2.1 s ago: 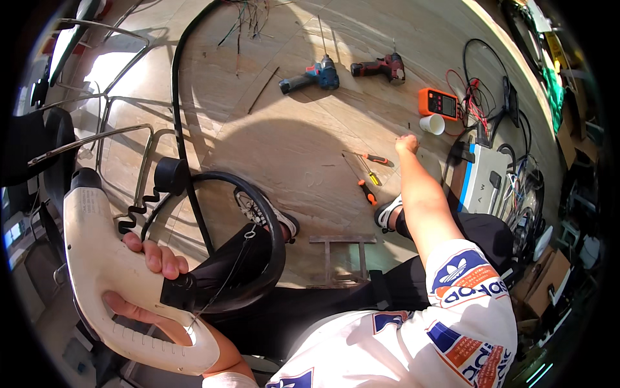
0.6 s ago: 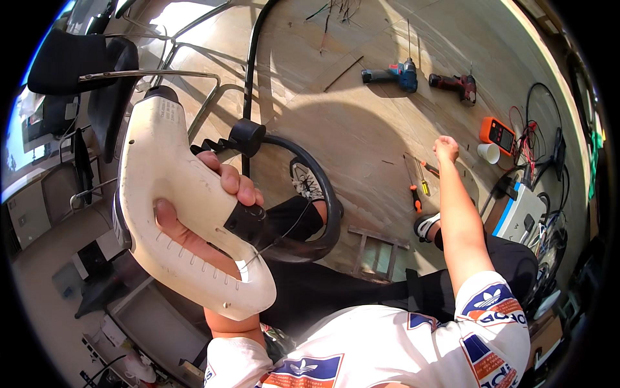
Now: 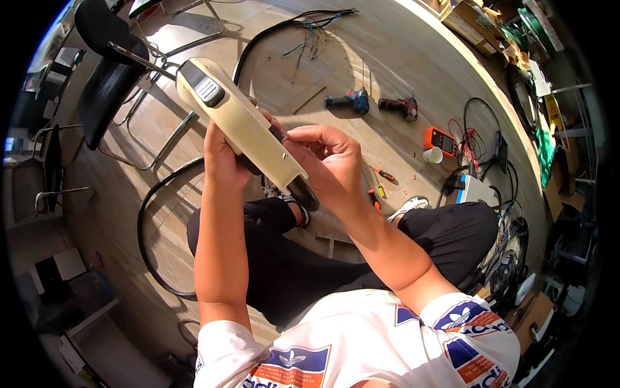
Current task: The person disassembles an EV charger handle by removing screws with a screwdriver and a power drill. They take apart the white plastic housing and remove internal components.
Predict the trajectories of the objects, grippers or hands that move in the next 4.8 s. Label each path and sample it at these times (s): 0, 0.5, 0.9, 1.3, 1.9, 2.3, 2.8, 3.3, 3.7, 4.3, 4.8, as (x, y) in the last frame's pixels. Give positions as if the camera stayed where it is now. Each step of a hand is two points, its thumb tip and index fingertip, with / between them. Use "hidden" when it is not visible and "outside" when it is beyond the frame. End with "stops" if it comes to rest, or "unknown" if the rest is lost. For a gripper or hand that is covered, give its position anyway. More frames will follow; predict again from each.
white EV charger handle with black cable: (237, 121) (248, 108) (242, 112) (238, 116) (231, 103) (184, 121) (170, 128) (181, 130) (176, 146) (216, 140) (219, 150)
blue cordless drill with long bit: (354, 101) (354, 101) (354, 101) (354, 101) (354, 101) (354, 101) (354, 101) (360, 101) (416, 38) (473, 175) (458, 172)
left hand: (216, 111)/(255, 102) (218, 104)/(254, 99) (216, 106)/(251, 100) (215, 109)/(256, 101) (211, 99)/(239, 98) (183, 117)/(214, 114) (172, 146)/(197, 133) (189, 145)/(203, 141) (188, 154)/(209, 145) (236, 191)/(260, 143) (240, 187)/(260, 146)
right hand: (289, 142)/(288, 138) (287, 142)/(285, 134) (283, 135)/(285, 132) (288, 158)/(287, 140) (249, 156)/(270, 118) (256, 148)/(259, 109) (344, 109)/(348, 124) (349, 105)/(351, 108) (394, 59)/(404, 58) (460, 204)/(434, 165) (455, 209)/(424, 179)

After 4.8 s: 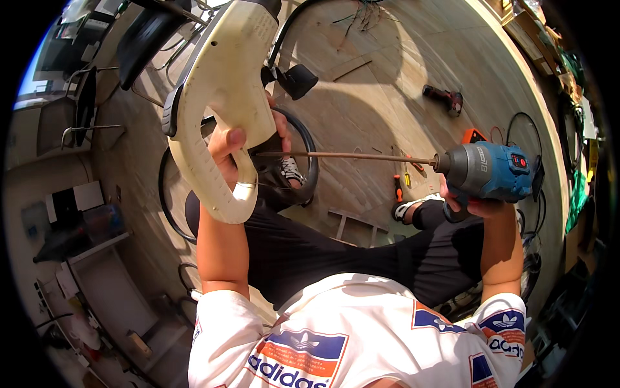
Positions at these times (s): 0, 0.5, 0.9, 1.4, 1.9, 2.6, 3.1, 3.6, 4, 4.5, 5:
white EV charger handle with black cable: (225, 92) (227, 99) (238, 94) (244, 94) (244, 94) (238, 92) (222, 91) (224, 90) (235, 90) stops
blue cordless drill with long bit: (484, 175) (481, 183) (480, 176) (476, 176) (474, 169) (477, 167) (476, 167) (470, 164) (475, 157) (475, 166) (469, 165)
left hand: (234, 130)/(274, 96) (240, 136)/(274, 103) (252, 133)/(279, 106) (257, 132)/(284, 108) (262, 133)/(284, 110) (252, 127)/(277, 103) (235, 123)/(267, 101) (238, 120)/(269, 100) (251, 120)/(276, 100) (253, 121)/(277, 105) (249, 118)/(272, 104)
right hand: (472, 216)/(446, 172) (468, 190)/(446, 157) (467, 158)/(446, 143) (458, 207)/(443, 162) (455, 205)/(439, 175) (463, 199)/(442, 167) (462, 204)/(440, 169) (460, 198)/(432, 163) (467, 203)/(441, 167) (460, 207)/(442, 175) (455, 203)/(437, 174)

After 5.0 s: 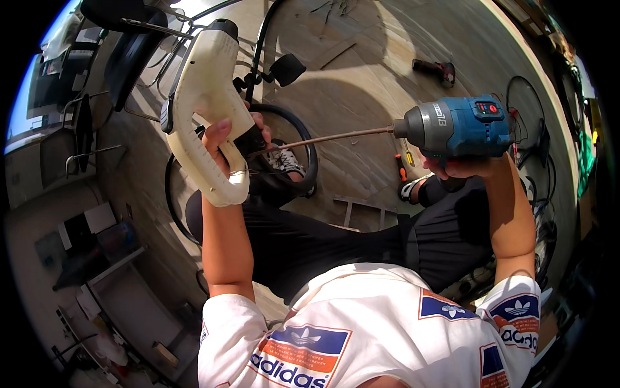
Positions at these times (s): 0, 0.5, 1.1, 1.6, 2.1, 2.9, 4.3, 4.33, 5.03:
white EV charger handle with black cable: (206, 95) (221, 102) (278, 60) (236, 105) (228, 94) (288, 69) (201, 84) (204, 84) (205, 94)
blue cordless drill with long bit: (455, 131) (468, 116) (491, 96) (475, 107) (469, 110) (477, 90) (465, 91) (458, 90) (457, 110)
left hand: (223, 120)/(247, 102) (238, 109)/(257, 97) (259, 70)/(300, 47) (237, 101)/(265, 101) (224, 98)/(262, 97) (249, 66)/(299, 58) (182, 90)/(239, 77) (181, 90)/(240, 76) (184, 101)/(239, 89)
right hand: (451, 176)/(427, 147) (465, 160)/(431, 122) (503, 127)/(469, 93) (476, 148)/(439, 108) (469, 154)/(437, 126) (493, 121)/(454, 93) (469, 137)/(420, 92) (467, 137)/(418, 94) (451, 150)/(417, 121)

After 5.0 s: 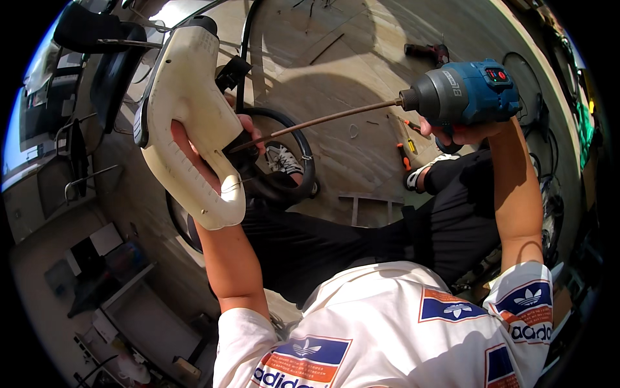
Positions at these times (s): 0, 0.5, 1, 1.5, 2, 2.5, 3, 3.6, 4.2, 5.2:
white EV charger handle with black cable: (190, 109) (197, 110) (198, 106) (200, 108) (198, 109) (154, 125) (146, 128) (171, 94) (190, 81) (204, 119)
blue cordless drill with long bit: (463, 97) (465, 101) (478, 101) (488, 95) (489, 86) (474, 62) (377, 57) (389, 78) stops
left hand: (168, 120)/(226, 98) (175, 125)/(234, 104) (175, 122)/(233, 98) (174, 125)/(236, 104) (173, 122)/(235, 103) (130, 147)/(192, 108) (126, 147)/(179, 110) (179, 114)/(194, 93) (200, 101)/(214, 86) (216, 110)/(210, 107)
right hand: (460, 141)/(422, 112) (452, 148)/(430, 124) (458, 155)/(434, 130) (458, 153)/(433, 124) (458, 148)/(430, 120) (471, 107)/(436, 72) (381, 73)/(381, 76) (389, 96)/(393, 88) (445, 136)/(449, 136) (295, 109)/(295, 112)

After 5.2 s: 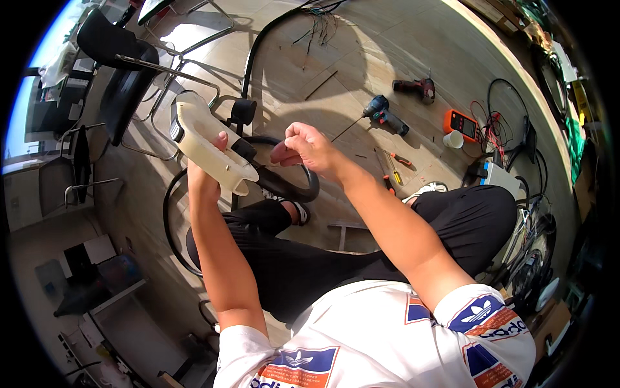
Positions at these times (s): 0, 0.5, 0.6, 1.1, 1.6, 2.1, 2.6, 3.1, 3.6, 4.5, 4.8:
white EV charger handle with black cable: (208, 141) (188, 197) (181, 209) (169, 205) (164, 204) (163, 208) (167, 206) (171, 206) (174, 204) (164, 208) (152, 189)
small black screw: hidden hidden hidden hidden (226, 207) (219, 220) (217, 223) (219, 221) (223, 224) (358, 146) hidden
left hand: (220, 134)/(214, 130) (197, 191)/(202, 182) (191, 213)/(199, 193) (172, 228)/(189, 192) (164, 230)/(180, 190) (168, 242)/(181, 199) (173, 243)/(187, 195) (174, 240)/(190, 195) (178, 236)/(195, 193) (178, 225)/(189, 196) (164, 224)/(180, 201)
right hand: (288, 139)/(288, 141) (257, 210)/(260, 209) (262, 200)/(265, 200) (245, 213)/(250, 208) (235, 215)/(229, 207) (228, 229)/(223, 222) (223, 229)/(221, 225) (226, 226)/(228, 220) (226, 228)/(226, 226) (363, 155)/(365, 160) (438, 154)/(443, 157)

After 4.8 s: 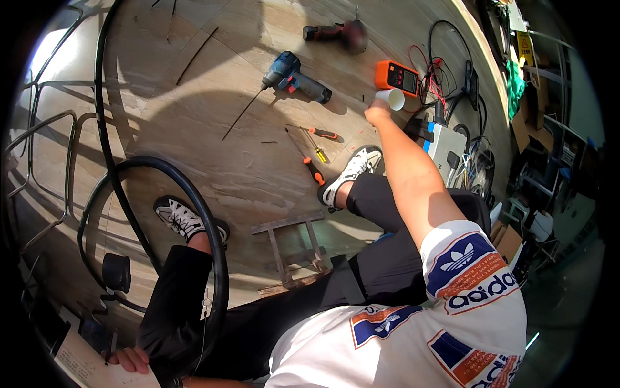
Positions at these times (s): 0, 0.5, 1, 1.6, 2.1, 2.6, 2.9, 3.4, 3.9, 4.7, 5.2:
white EV charger handle with black cable: (92, 369) (113, 381) (110, 362) (130, 352) (127, 373) (111, 384) (107, 376) (110, 378) (110, 379) (104, 366) (104, 363)
blue cordless drill with long bit: (291, 76) (291, 76) (291, 76) (291, 76) (291, 76) (291, 76) (291, 76) (291, 76) (291, 76) (293, 74) (265, 14)
small black screw: (363, 98) hidden hidden hidden hidden (152, 371) (147, 369) (149, 371) hidden hidden hidden
left hand: outside/(114, 352) outside/(113, 350) (116, 367)/(105, 335) (126, 356)/(118, 330) outside/(102, 350) outside/(84, 347) outside/(82, 338) outside/(82, 340) outside/(82, 342) outside/(89, 335) outside/(86, 338)
right hand: (363, 107)/(369, 109) (356, 88)/(361, 89) (353, 23)/(352, 19) (127, 375)/(115, 360) (155, 368)/(146, 356) (157, 371)/(153, 366) (151, 366)/(148, 362) (155, 369)/(149, 362) (147, 365)/(144, 350) (302, 87)/(308, 65) (282, 47)/(287, 32)

